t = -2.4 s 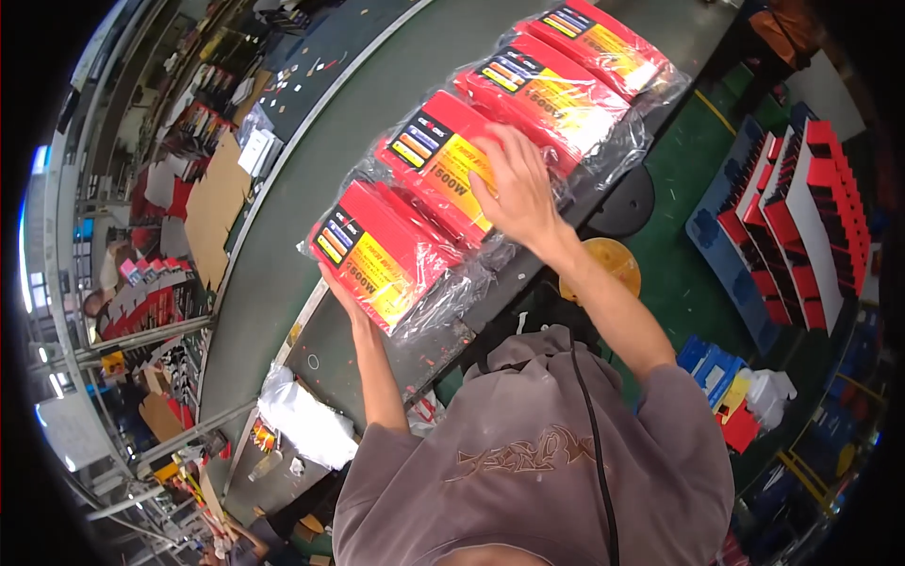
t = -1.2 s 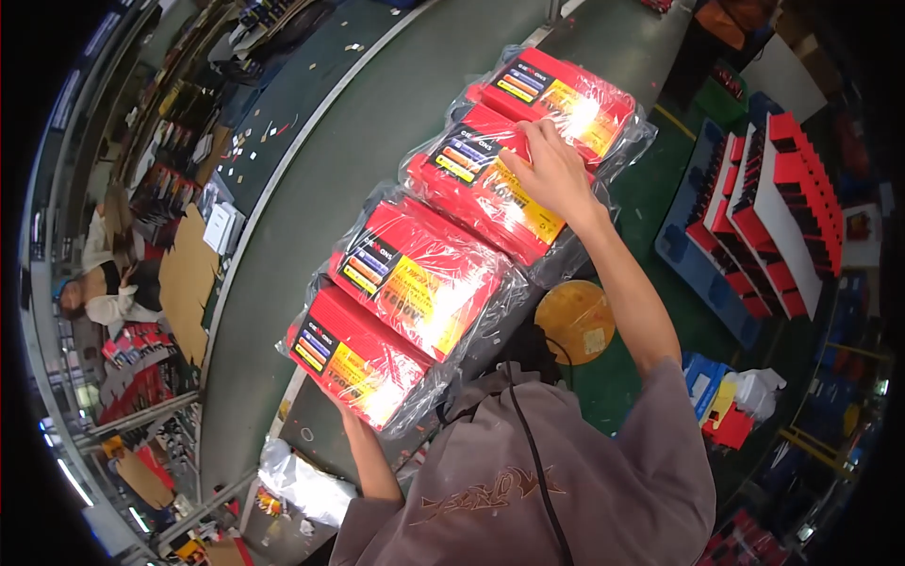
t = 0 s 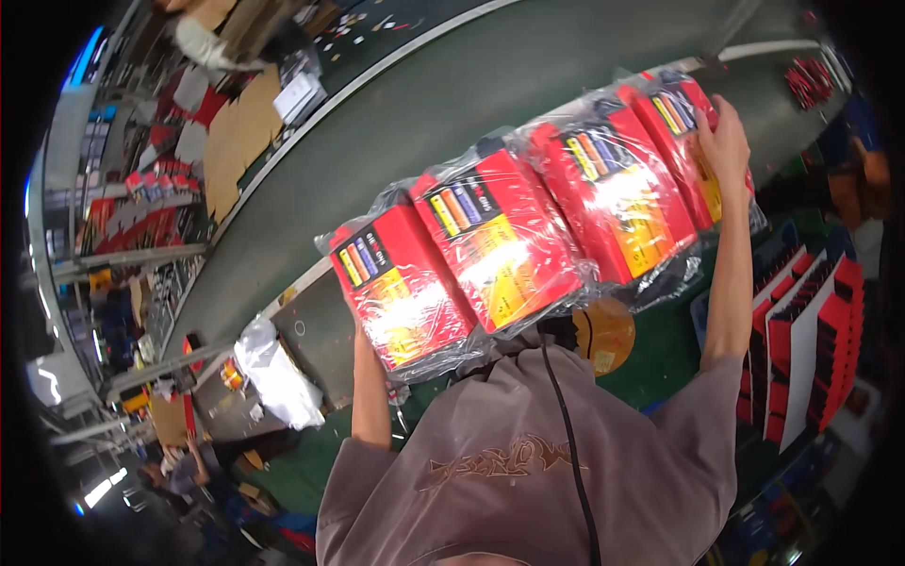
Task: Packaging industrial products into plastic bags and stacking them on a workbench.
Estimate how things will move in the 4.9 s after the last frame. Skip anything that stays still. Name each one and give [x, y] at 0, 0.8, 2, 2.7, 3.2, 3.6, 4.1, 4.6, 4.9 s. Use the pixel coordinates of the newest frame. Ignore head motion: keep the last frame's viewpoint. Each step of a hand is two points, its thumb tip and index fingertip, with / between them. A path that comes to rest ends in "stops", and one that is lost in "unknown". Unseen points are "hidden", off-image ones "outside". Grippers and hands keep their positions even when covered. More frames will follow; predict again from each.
right hand: [691, 105]/[708, 100] [462, 244]/[443, 209] [441, 272]/[446, 245] [435, 269]/[436, 247] [496, 256]/[492, 232] [580, 264]/[576, 254] unknown

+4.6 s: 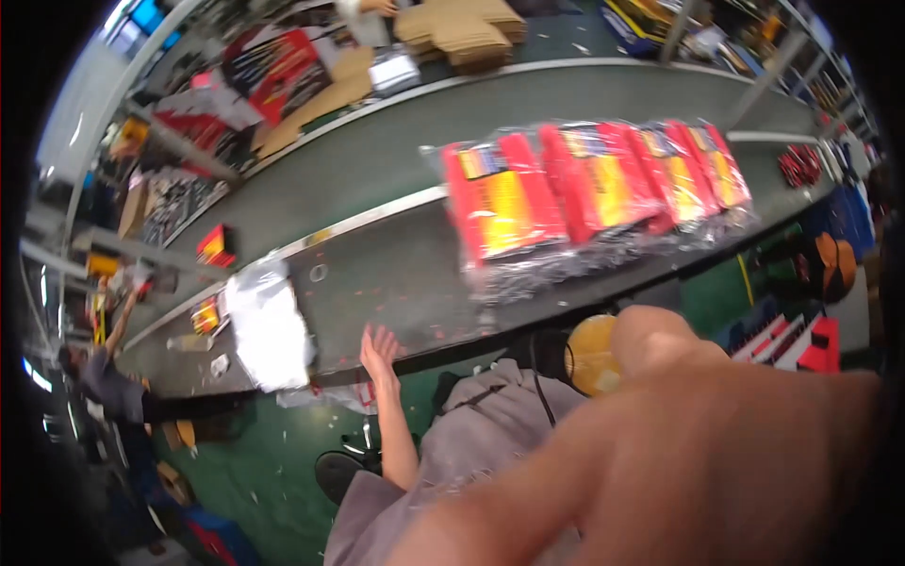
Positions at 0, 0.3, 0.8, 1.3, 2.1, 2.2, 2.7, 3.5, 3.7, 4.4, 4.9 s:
clear plastic bag: hidden hidden hidden hidden [281, 324] [279, 316] [263, 309] [240, 305] [233, 314] [242, 292] [232, 302]
left hand: [363, 342]/[368, 334] [324, 426]/[329, 417] [372, 455]/[378, 448] [353, 427]/[358, 422] [292, 287]/[298, 302] [292, 284]/[300, 297] [286, 308]/[290, 311] [273, 305]/[272, 316] [260, 300]/[264, 307] [254, 309]/[256, 311] [215, 294]/[234, 287]
right hand: [840, 215]/[804, 244] [315, 427]/[287, 489] [202, 437]/[213, 453] [156, 532]/[151, 518] [346, 334]/[349, 332] [322, 315]/[325, 313] [268, 294]/[268, 287] [265, 295]/[269, 295] [270, 300]/[270, 296] [261, 312]/[251, 295] [251, 273]/[250, 281]

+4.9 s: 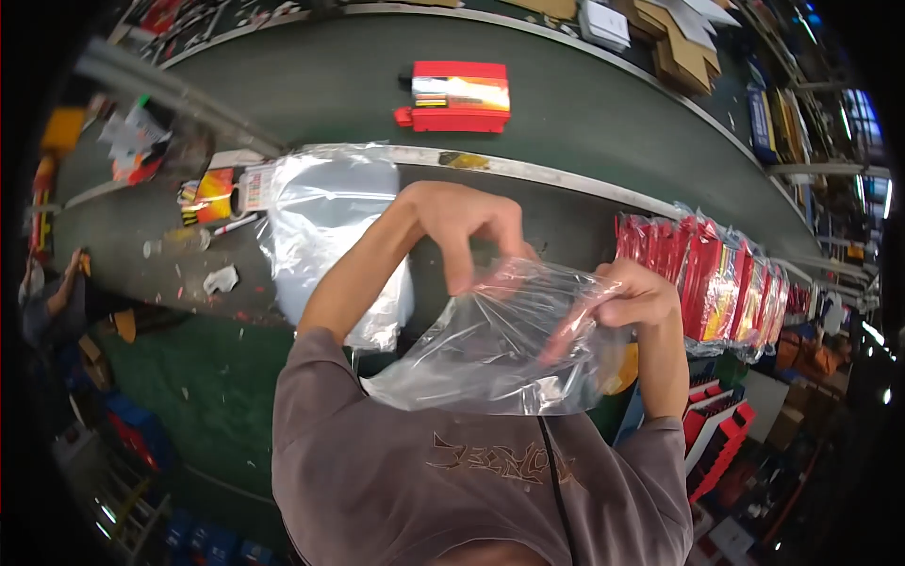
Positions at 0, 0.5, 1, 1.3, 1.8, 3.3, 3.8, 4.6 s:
red 1500W power inverter: [458, 96] [458, 96] [458, 96] [458, 96] [458, 96] [458, 96] [458, 96] [599, 130]
clear plastic bag: [506, 340] [525, 202] [534, 149] [514, 137] [548, 158] [538, 83] [569, 93] [600, 131]
left hand: [441, 302]/[475, 285] [480, 179]/[460, 178] [502, 145]/[485, 158] [455, 116]/[447, 136] [515, 157]/[527, 172] [504, 38]/[484, 65] [540, 51]/[525, 73] [559, 97]/[566, 106]
right hand: [599, 319]/[573, 320] [615, 144]/[596, 156] [574, 103]/[576, 113] [593, 106]/[584, 110] [569, 109]/[570, 119] [604, 65]/[595, 83] [629, 86]/[626, 109] [640, 139]/[629, 133]

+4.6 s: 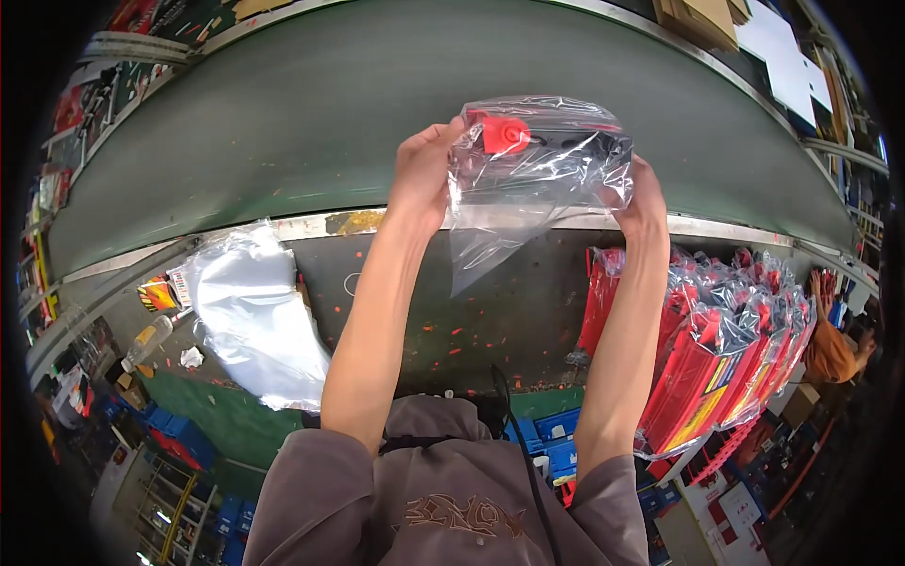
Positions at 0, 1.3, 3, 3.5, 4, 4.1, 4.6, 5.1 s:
red 1500W power inverter: [544, 153] [437, 107] [548, 142] [591, 132] [468, 262] [454, 300] [455, 370] [474, 370]
clear plastic bag: [534, 170] [420, 136] [565, 131] [611, 125] [475, 256] [458, 304] [452, 384] [471, 394]
left hand: [457, 120]/[472, 133] [317, 142]/[329, 135] [466, 113]/[455, 109] [561, 155]/[526, 115] [442, 320]/[440, 292] [429, 358]/[436, 341] [441, 421]/[445, 426] [426, 399]/[446, 397]
right hand: [621, 153]/[604, 142] [516, 112]/[507, 125] [617, 136]/[619, 126] [618, 139]/[616, 127] [542, 282]/[523, 271] [526, 321]/[507, 311] [522, 414]/[496, 397] [489, 423]/[504, 401]

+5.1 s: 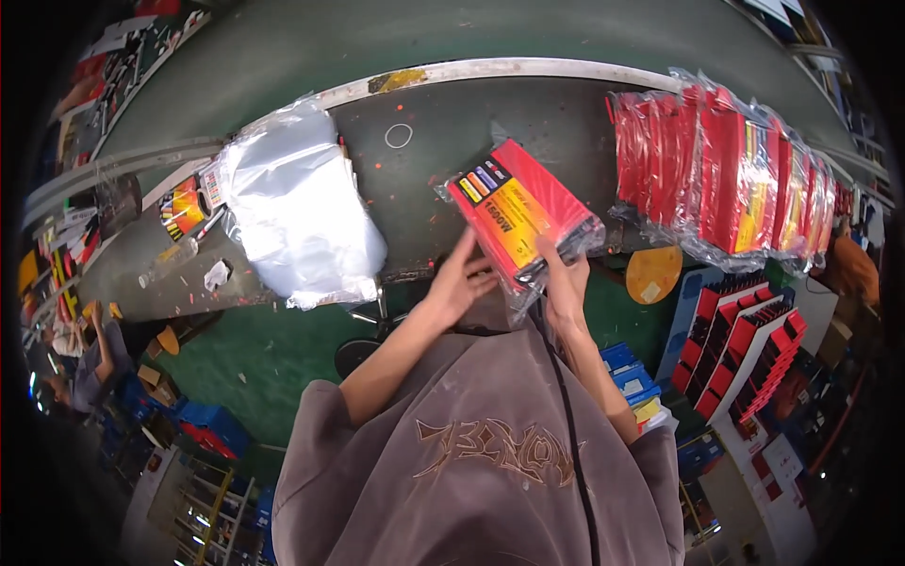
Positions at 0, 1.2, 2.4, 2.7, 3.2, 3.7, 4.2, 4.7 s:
red 1500W power inverter: [520, 215] [514, 186] [500, 196] [512, 203] [508, 202] [512, 206] [509, 204] [499, 201]
clear plastic bag: [522, 222] [521, 192] [508, 205] [519, 213] [515, 213] [518, 218] [514, 215] [500, 212]
left hand: [474, 235]/[494, 248] [472, 190]/[503, 190] [466, 187]/[498, 187] [480, 195]/[510, 193] [470, 191]/[500, 198] [476, 192]/[508, 197] [469, 196]/[500, 201] [482, 214]/[486, 207]
right hand: [547, 239]/[557, 225] [548, 199]/[527, 189] [736, 354]/[710, 390] [749, 372]/[723, 406] [736, 447]/[720, 445] [747, 476]/[731, 468] [761, 448]/[734, 457] [746, 461]/[728, 480]

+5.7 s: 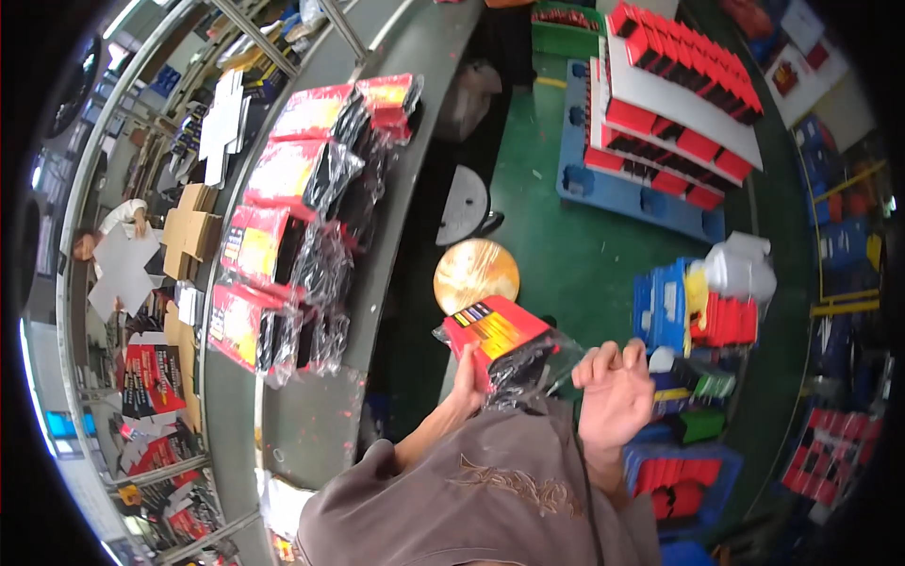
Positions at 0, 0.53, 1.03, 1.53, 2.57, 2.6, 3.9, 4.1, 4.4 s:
red 1500W power inverter: [501, 344] [554, 165] [424, 41] [356, 70] [361, 85] [361, 86] [353, 96] [347, 89] [347, 89]
clear plastic bag: [509, 355] [559, 176] [432, 49] [364, 75] [366, 87] [367, 87] [359, 98] [354, 92] [354, 92]
left hand: [480, 342]/[498, 341] [554, 203]/[552, 211] [439, 74]/[437, 86] [420, 130]/[427, 127] [397, 141]/[388, 132] [398, 142]/[388, 133] [383, 156]/[372, 144] [414, 157]/[410, 148] [388, 78]/[384, 87]
right hand: [636, 361]/[627, 356] [619, 183]/[589, 189] [470, 54]/[460, 64] [387, 76]/[386, 83] [364, 84]/[369, 96] [364, 82]/[370, 96] [356, 91]/[361, 101] [360, 57]/[361, 66] [363, 33]/[379, 28]

